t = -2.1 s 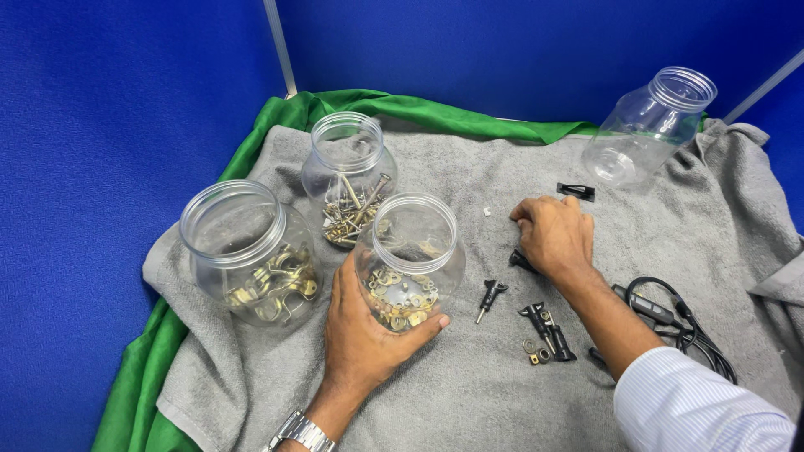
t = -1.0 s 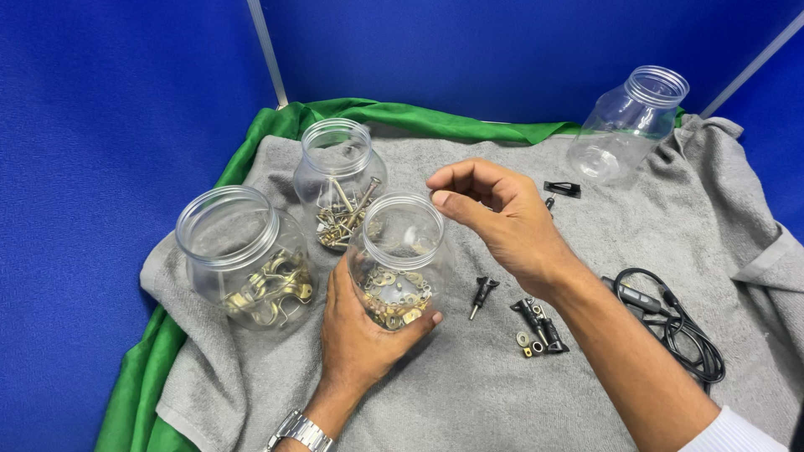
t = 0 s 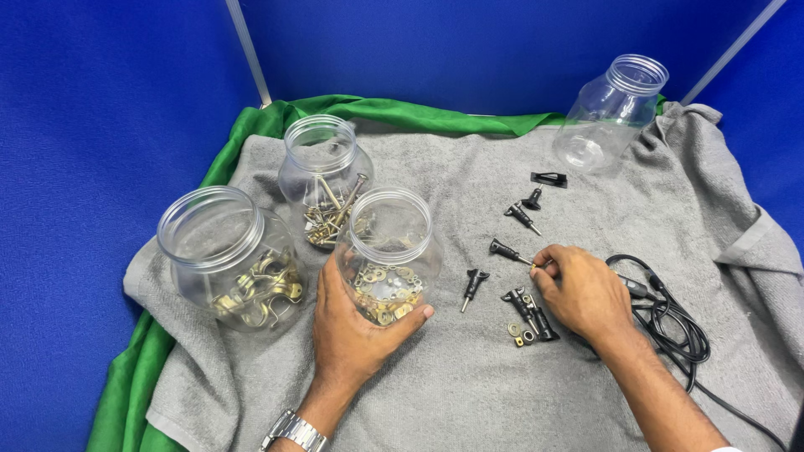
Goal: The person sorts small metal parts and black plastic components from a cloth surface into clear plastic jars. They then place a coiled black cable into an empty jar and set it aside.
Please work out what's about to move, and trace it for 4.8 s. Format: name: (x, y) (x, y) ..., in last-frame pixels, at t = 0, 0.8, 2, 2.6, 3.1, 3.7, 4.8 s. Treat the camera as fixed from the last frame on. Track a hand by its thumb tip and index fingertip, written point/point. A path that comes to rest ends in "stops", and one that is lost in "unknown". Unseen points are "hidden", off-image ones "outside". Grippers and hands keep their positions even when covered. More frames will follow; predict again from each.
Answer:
right hand: (538, 276)/(543, 268) (441, 224)/(421, 208) (449, 211)/(439, 201) (566, 277)/(558, 266) (521, 256)/(519, 247) (514, 275)/(509, 262) (496, 217)/(492, 211)

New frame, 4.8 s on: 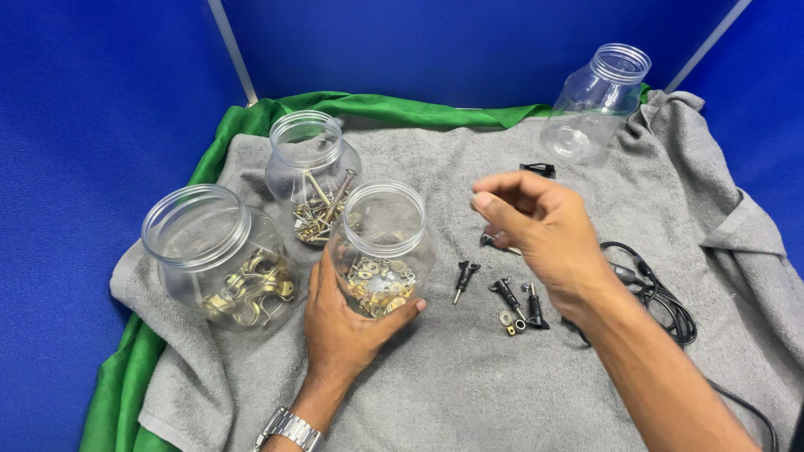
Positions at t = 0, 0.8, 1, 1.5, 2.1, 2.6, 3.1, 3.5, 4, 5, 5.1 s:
flat metal washer: (505, 318) (505, 318) (505, 318) (505, 318) (505, 318) (504, 319) (416, 187) hidden hidden hidden hidden
square brass nut: (510, 330) (510, 330) (510, 330) (510, 330) (510, 330) (510, 330) (510, 330) (510, 330) (510, 330) (309, 350) (290, 352)
left hand: (421, 306)/(332, 237) (421, 307)/(332, 234) (422, 308)/(335, 235) (423, 307)/(334, 232) (423, 305)/(334, 233) (421, 305)/(332, 235) (426, 306)/(337, 233) (423, 305)/(333, 232) (399, 299)/(327, 233) (425, 303)/(330, 243) (426, 312)/(334, 245)
right hand: (482, 207)/(477, 201) (526, 295)/(523, 285) (516, 280)/(512, 276) (448, 197)/(432, 187) (514, 336)/(505, 303) (504, 331)/(514, 325) (418, 204)/(416, 200) (420, 210)/(411, 189) (348, 346)/(329, 335) (298, 329)/(314, 297) (291, 356)/(291, 342)

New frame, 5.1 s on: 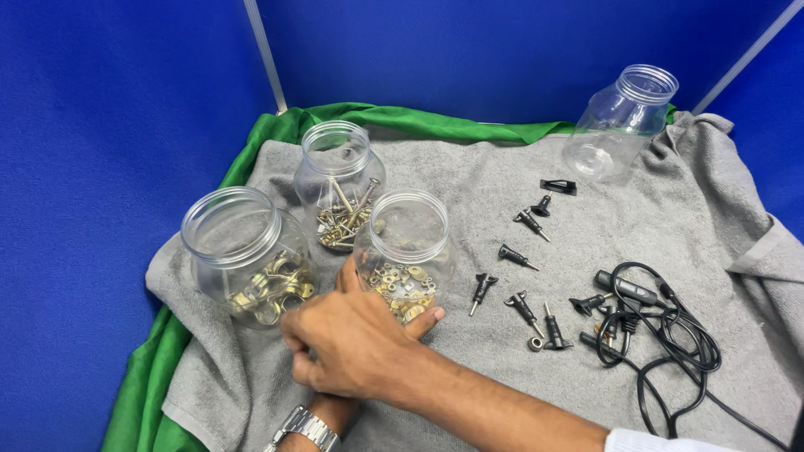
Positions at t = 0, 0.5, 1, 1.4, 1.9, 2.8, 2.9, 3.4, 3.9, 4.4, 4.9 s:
silver hex nut: (535, 343) (535, 343) (535, 343) (500, 297) hidden hidden hidden hidden hidden hidden hidden
small brass fastener: (604, 310) hidden hidden hidden hidden (600, 324) (602, 324) (543, 276) (426, 240) hidden hidden
right hand: (311, 360)/(312, 346) (418, 223)/(418, 208) (539, 352)/(531, 325) (496, 309)/(496, 286) (444, 228)/(440, 212) (602, 346)/(602, 320) (600, 346)/(604, 325) (534, 285)/(544, 284) (441, 214)/(435, 197) (545, 276)/(540, 261) (619, 303)/(641, 272)

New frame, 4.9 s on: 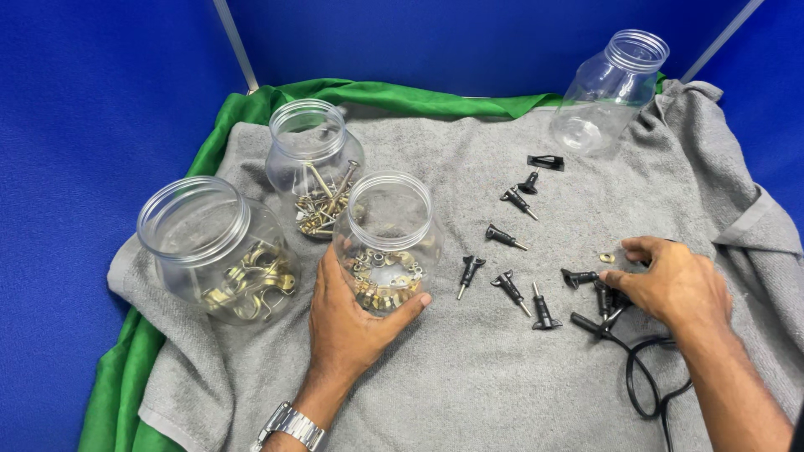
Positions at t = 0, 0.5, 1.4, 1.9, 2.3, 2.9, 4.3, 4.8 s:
clear plastic jar, initially empty: (607, 93) (607, 93) (607, 93) (607, 93) (607, 93) (607, 93) (621, 76) (612, 70)
coiled black cable: (647, 342) (661, 311) (671, 300) stops
left hand: (426, 300)/(339, 240) (426, 302)/(339, 238) (428, 300)/(339, 237) (426, 298)/(336, 237) (427, 299)/(338, 237) (427, 299)/(339, 238) (434, 341)/(421, 329) (447, 323)/(419, 271)
right hand: (607, 280)/(628, 249) (602, 267)/(600, 258) (476, 221)/(470, 208) (511, 311)/(509, 276) (503, 308)/(506, 281) (500, 300)/(498, 272) (575, 108)/(657, 73) (576, 105)/(655, 64)

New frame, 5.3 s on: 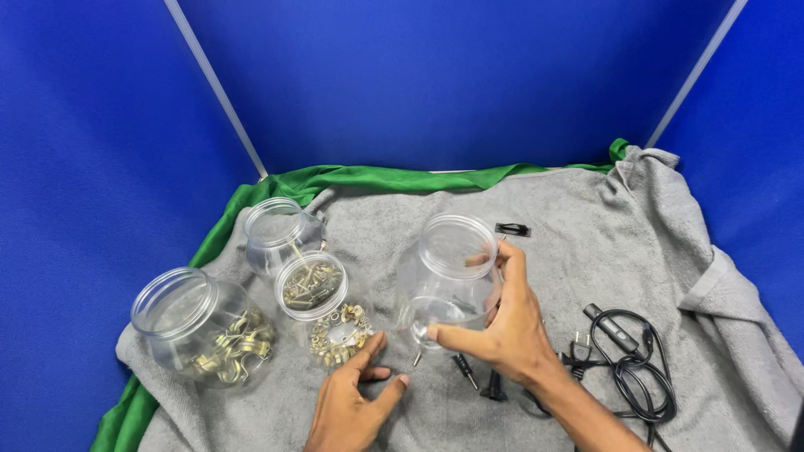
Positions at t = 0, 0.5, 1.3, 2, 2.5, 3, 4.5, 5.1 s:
clear jar of washers and nuts: (327, 311) (280, 323) (273, 326) stops
clear plastic jar, initially empty: (450, 282) (440, 310) (376, 355) (394, 339) (390, 332) stops
black thumb screw: (421, 349) hidden hidden (476, 335) (415, 298) (382, 361) hidden hidden
black thumb screw: (494, 385) (494, 385) (494, 385) (494, 385) (494, 385) (494, 385) (497, 359) (439, 312)
left hand: (405, 382)/(377, 326) (354, 380)/(330, 355) (413, 402)/(348, 325) (429, 394)/(355, 315) (425, 398)/(363, 307) (424, 396)/(357, 307) (417, 396)/(355, 310) (413, 397)/(357, 310)
right hand: (436, 331)/(483, 249) (430, 362)/(460, 275) (420, 400)/(419, 321) (459, 342)/(468, 330) (425, 311)/(426, 288) (466, 337)/(473, 319) (479, 372)/(486, 339) (452, 300)/(455, 287)

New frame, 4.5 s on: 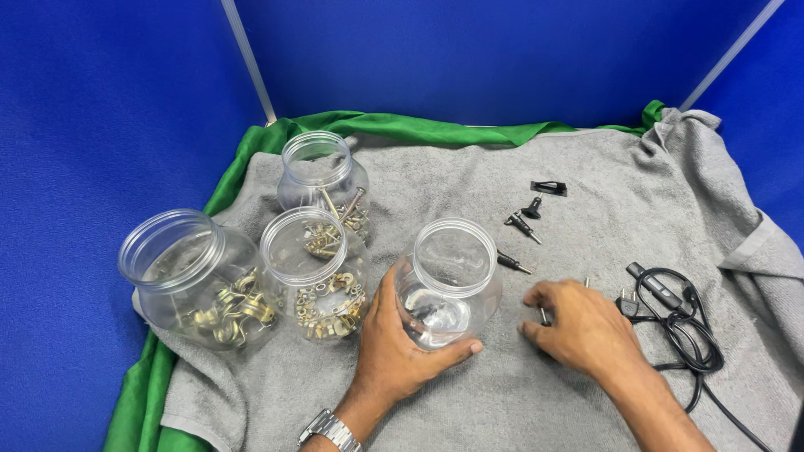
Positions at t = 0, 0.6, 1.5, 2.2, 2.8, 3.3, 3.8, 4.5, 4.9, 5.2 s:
black thumb screw: (546, 315) (510, 261) hidden hidden hidden hidden hidden hidden hidden hidden
black thumb screw: (510, 262) (510, 262) (510, 262) (510, 262) (487, 212) (464, 276) (464, 276) (464, 276) (464, 276) hidden
black thumb screw: (521, 225) (521, 225) (521, 225) (521, 225) (521, 225) (521, 225) (521, 225) (498, 201) (467, 240) (469, 260)
right hand: (525, 328)/(529, 296) (519, 251)/(521, 237) (489, 249)/(485, 235) (516, 288)/(526, 242) (513, 233)/(502, 212) (500, 238)/(496, 219) (521, 259)/(522, 234) (522, 223)/(518, 211) (497, 236)/(484, 221) (475, 270)/(464, 260)

